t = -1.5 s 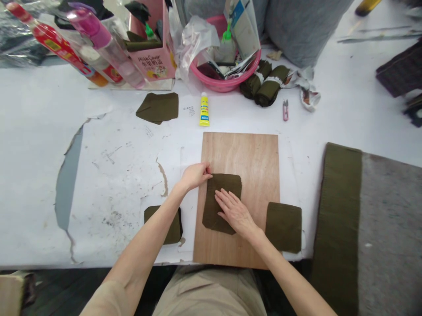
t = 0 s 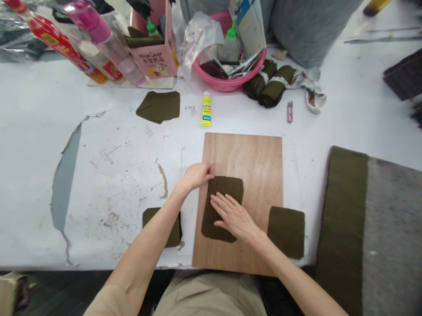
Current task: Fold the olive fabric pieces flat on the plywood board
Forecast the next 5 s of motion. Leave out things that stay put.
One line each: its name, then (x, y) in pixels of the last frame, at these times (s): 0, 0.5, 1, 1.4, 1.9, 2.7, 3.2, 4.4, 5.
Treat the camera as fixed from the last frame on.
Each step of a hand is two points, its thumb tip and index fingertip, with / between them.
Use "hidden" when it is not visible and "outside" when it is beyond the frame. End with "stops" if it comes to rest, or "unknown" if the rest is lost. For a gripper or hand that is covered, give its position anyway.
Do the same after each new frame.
olive fabric piece: (222, 215) (220, 218) (220, 217) (220, 221) stops
left hand: (212, 177)/(210, 177) (212, 176)/(210, 177) (212, 177)/(209, 177) (212, 177)/(209, 177) (213, 177)/(209, 176) (217, 178)/(211, 176) (218, 178)/(211, 176) (213, 210)/(214, 206) (215, 207)/(210, 208)
right hand: (214, 222)/(210, 200) (220, 223)/(216, 203) (224, 217)/(221, 196) (221, 217)/(219, 196) (222, 213)/(221, 194) (220, 214)/(221, 194) (234, 216)/(232, 200) (235, 212)/(237, 216) (236, 210)/(238, 215)

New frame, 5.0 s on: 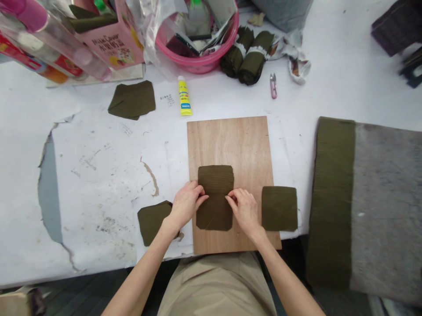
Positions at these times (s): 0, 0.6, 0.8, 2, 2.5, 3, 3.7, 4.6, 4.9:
olive fabric piece: (215, 210) (215, 209) (215, 209) (215, 206) (215, 205) (215, 204) (215, 203) (226, 211) (282, 215)
left hand: (207, 196)/(203, 198) (206, 195)/(201, 198) (206, 195)/(202, 198) (205, 196)/(202, 193) (208, 183)/(207, 177) (207, 184)/(214, 174) (208, 187)/(205, 186) unknown
right hand: (228, 196)/(231, 200) (228, 196)/(231, 199) (228, 195)/(231, 199) (228, 181)/(229, 178) (227, 180)/(229, 178) (226, 182)/(227, 183) (227, 196)/(229, 200) (238, 216)/(237, 215) (307, 218)/(298, 216)

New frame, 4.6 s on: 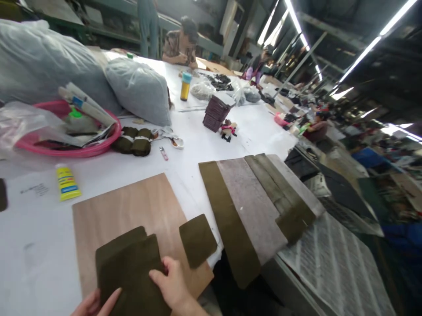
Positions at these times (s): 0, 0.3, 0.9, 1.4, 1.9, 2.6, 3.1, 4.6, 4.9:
olive fabric piece: (132, 279) (183, 243) (233, 178) (227, 175) stops
right hand: (147, 274)/(149, 274) (199, 231)/(196, 234) (242, 170)/(239, 175) (236, 168)/(235, 172) (235, 168)/(235, 172) (234, 169)/(235, 173) (234, 169)/(235, 173) (234, 170)/(236, 170) (235, 170)/(235, 169)

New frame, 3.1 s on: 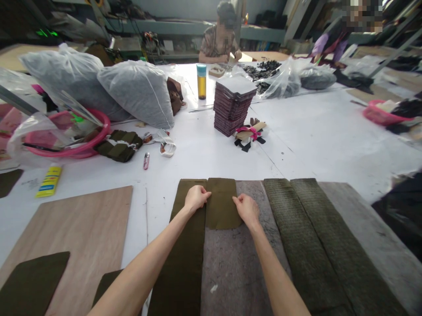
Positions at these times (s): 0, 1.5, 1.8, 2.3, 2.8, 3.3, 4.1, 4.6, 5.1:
olive fabric piece: (107, 284) (107, 284) (107, 284) (107, 284) outside outside outside outside outside
left hand: (210, 193)/(206, 199) (210, 194)/(205, 193) (213, 200)/(214, 193) (207, 219)/(208, 208) (86, 315)/(94, 305) (94, 295)/(100, 289) (104, 288)/(109, 274) (66, 315)/(70, 310) (60, 314)/(65, 299)
right hand: (235, 198)/(237, 204) (234, 199)/(238, 200) (234, 200)/(235, 199) (229, 206)/(231, 198) (129, 279)/(130, 266) (135, 279)/(136, 272) (134, 275)/(132, 266) (111, 296)/(113, 278) (99, 289)/(97, 281)

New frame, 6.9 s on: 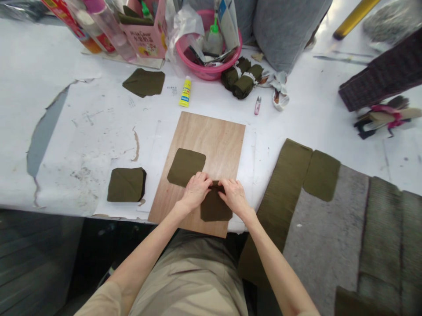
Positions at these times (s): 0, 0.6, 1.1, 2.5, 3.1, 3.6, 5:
olive fabric piece: (216, 203) (215, 201) (216, 202) (216, 203) (217, 205) (225, 212) (319, 187)
left hand: (210, 189)/(210, 187) (207, 191)/(206, 185) (207, 192)/(204, 187) (204, 191)/(203, 186) (204, 191)/(208, 183) (212, 185)/(217, 183) (314, 175)/(308, 178)
right hand: (221, 191)/(220, 187) (226, 194)/(230, 183) (226, 194)/(231, 179) (227, 191)/(229, 182) (226, 191)/(225, 191) (236, 201)/(240, 203) (335, 192)/(331, 197)

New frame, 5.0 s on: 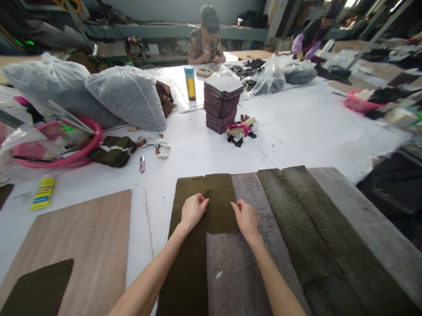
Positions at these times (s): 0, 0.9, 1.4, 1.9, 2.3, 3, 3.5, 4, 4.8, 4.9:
olive fabric piece: (222, 207) (222, 205) (221, 203) (223, 198) stops
olive fabric piece: (38, 291) (38, 291) (38, 291) (38, 291) (39, 298) (47, 300) (44, 301) (43, 303) (36, 306) (39, 305)
left hand: (208, 199)/(205, 206) (208, 199)/(205, 204) (207, 198)/(205, 197) (98, 285)/(105, 282) outside (25, 270)/(25, 272) (22, 271)/(22, 273) (23, 271)/(22, 273) (10, 293)/(11, 289) (12, 293)/(11, 289)
right hand: (234, 204)/(236, 210) (234, 202)/(237, 208) (228, 199)/(232, 195) (154, 230)/(165, 225) outside (22, 312)/(18, 302) outside/(11, 310) outside/(12, 315) (45, 286)/(47, 281) (52, 281)/(54, 277)

